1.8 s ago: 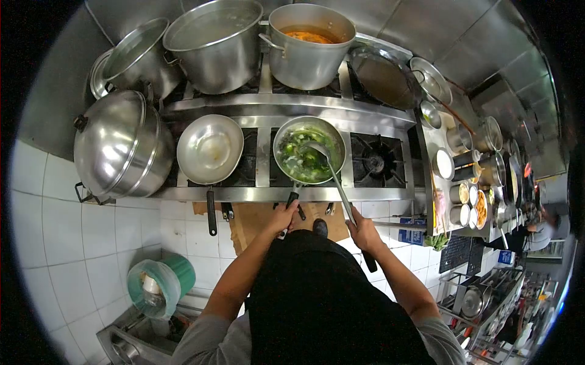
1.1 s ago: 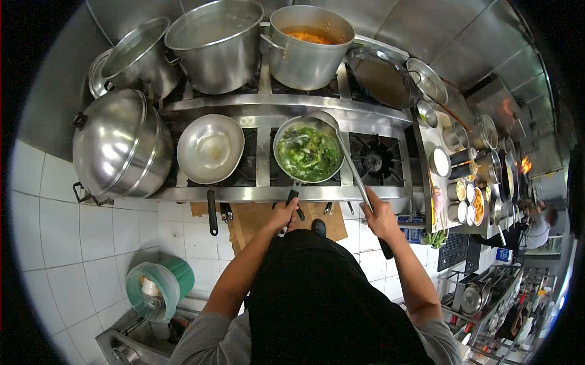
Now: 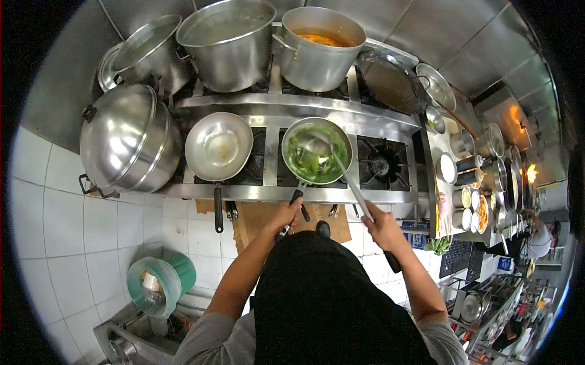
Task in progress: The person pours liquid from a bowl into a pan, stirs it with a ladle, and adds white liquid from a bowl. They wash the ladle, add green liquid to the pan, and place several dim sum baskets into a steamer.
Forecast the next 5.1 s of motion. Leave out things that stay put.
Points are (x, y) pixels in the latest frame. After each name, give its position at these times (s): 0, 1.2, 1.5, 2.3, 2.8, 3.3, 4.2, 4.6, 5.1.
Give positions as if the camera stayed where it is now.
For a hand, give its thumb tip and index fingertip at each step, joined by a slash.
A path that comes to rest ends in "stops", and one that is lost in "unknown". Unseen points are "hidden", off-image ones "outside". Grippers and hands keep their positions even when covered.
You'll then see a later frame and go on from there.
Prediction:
long steel ladle with dark grip: (348, 180) (353, 188) (355, 163) (336, 180) (361, 156) (362, 179) (358, 178) (353, 179) (348, 189)
right hand: (366, 218)/(367, 202) (361, 207)/(356, 210) (364, 193)/(366, 181) (359, 212)/(356, 191) (378, 186)/(379, 168) (374, 209)/(377, 197) (364, 204)/(361, 199) (358, 203)/(362, 193) (354, 206)/(350, 209)

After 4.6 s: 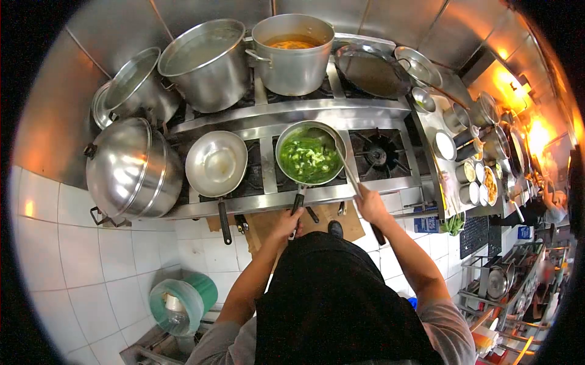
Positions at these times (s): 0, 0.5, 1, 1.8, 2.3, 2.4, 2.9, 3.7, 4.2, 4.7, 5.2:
long steel ladle with dark grip: (348, 172) (342, 183) (358, 150) (348, 180) (451, 135) (452, 129) (439, 124) hidden hidden hidden hidden
left hand: (302, 208)/(301, 219) (292, 202)/(293, 211) (277, 205)/(288, 217) (282, 269)/(279, 274) (317, 261)/(317, 264) (318, 266)/(318, 268) (328, 284)/(321, 284) (337, 305)/(329, 299) (353, 324)/(361, 318) outside outside
right hand: (356, 195)/(359, 185) (351, 198)/(348, 202) (371, 190)/(375, 170) (358, 208)/(355, 197) (451, 158)/(446, 155) (451, 151)/(449, 147) (441, 148)/(444, 138) (329, 267)/(319, 266) (303, 307)/(299, 305) (309, 283)/(301, 283) outside

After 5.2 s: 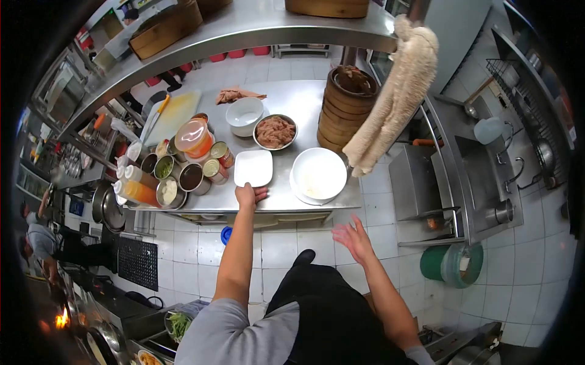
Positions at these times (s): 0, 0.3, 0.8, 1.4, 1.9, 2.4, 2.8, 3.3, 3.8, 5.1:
long steel ladle with dark grip: hidden hidden hidden outside outside outside outside outside (468, 332) (486, 195)
left hand: (248, 182)/(253, 182) (250, 194)/(251, 192) (277, 234)/(276, 239) (349, 236)/(343, 231) (398, 330)/(392, 324) outside/(427, 363) outside (426, 353)/(432, 346) (387, 274)/(381, 262) (403, 226)/(397, 228)
right hand: (348, 225)/(351, 214) (330, 192)/(338, 187) (327, 216)/(326, 208) (316, 358)/(312, 358) (295, 354)/(298, 356) outside outside outside (458, 354)/(451, 357) (487, 216)/(490, 211)

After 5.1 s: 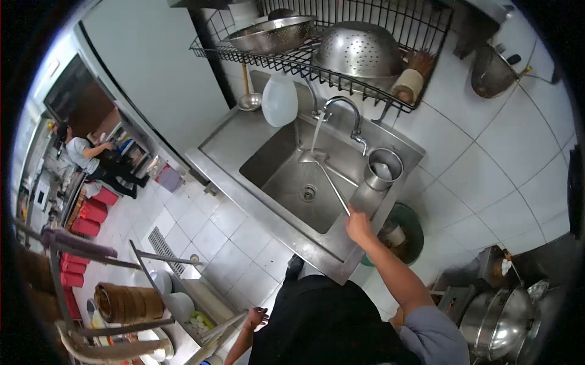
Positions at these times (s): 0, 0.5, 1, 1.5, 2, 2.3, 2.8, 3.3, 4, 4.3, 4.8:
long steel ladle with dark grip: (334, 187) (321, 203) (317, 203) (312, 200) (317, 196) (314, 208) (332, 285) outside outside outside hidden
left hand: (266, 308)/(266, 310) (240, 260)/(241, 265) (236, 274)/(235, 279) (241, 253)/(240, 261) (298, 189)/(302, 200) (357, 141)/(361, 152) (379, 125)/(377, 129) (336, 358)/(337, 351) outside outside outside
right hand: (350, 218)/(352, 203) (321, 209)/(316, 212) (315, 204)/(310, 208) (315, 203)/(306, 205) (318, 221)/(324, 211) (320, 234)/(325, 220) (327, 330)/(333, 329) outside outside outside outside

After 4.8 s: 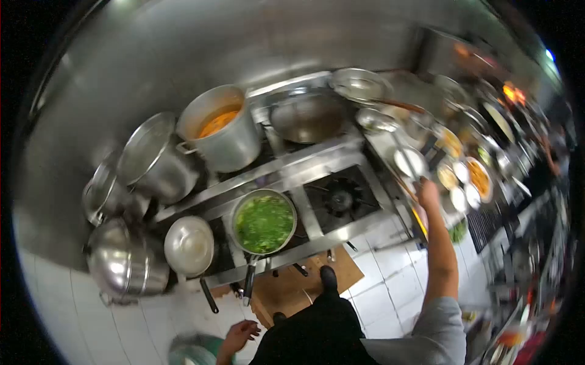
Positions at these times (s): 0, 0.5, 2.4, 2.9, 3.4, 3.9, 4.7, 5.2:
long steel ladle with dark grip: (402, 153) (398, 140) hidden hidden hidden hidden hidden hidden
domed steel steamer lid: (117, 253) (117, 253) (116, 172) (125, 157) stops
bamboo basket of four dumplings: hidden hidden (102, 274) (123, 277) (102, 266) (95, 269) hidden hidden
left hand: (253, 326)/(257, 325) (98, 280)/(96, 278) (57, 203)/(57, 194) (93, 316)/(91, 310) (101, 317)/(102, 313) (112, 279)/(112, 274) (180, 341)/(187, 337) outside
right hand: (415, 183)/(420, 181) (423, 165)/(424, 155) (123, 276)/(123, 273) (132, 265)/(133, 259) (109, 253)/(111, 246) (101, 260)/(104, 256) outside unknown

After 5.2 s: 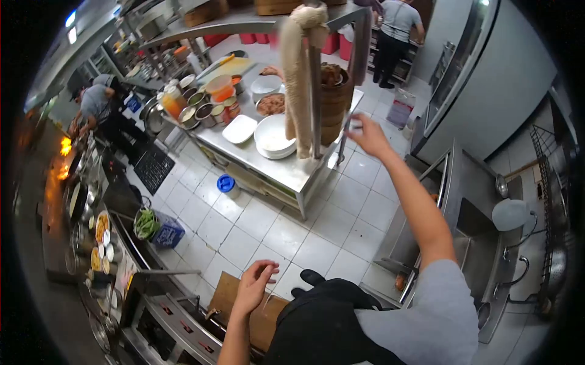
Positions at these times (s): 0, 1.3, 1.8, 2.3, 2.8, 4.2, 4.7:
bamboo basket with meat dish: (333, 78) (364, 63) (389, 67) (401, 114) outside outside outside
bamboo basket with meat dish: hidden (326, 92) (333, 83) (340, 155) outside outside hidden
left hand: (268, 264)/(273, 263) (337, 113)/(323, 101) (341, 104)/(330, 96) (354, 189)/(336, 183) outside outside outside
right hand: (345, 135)/(350, 120) (377, 84)/(377, 72) (401, 91)/(402, 79) (426, 130)/(424, 116) (265, 348)/(244, 342) outside outside

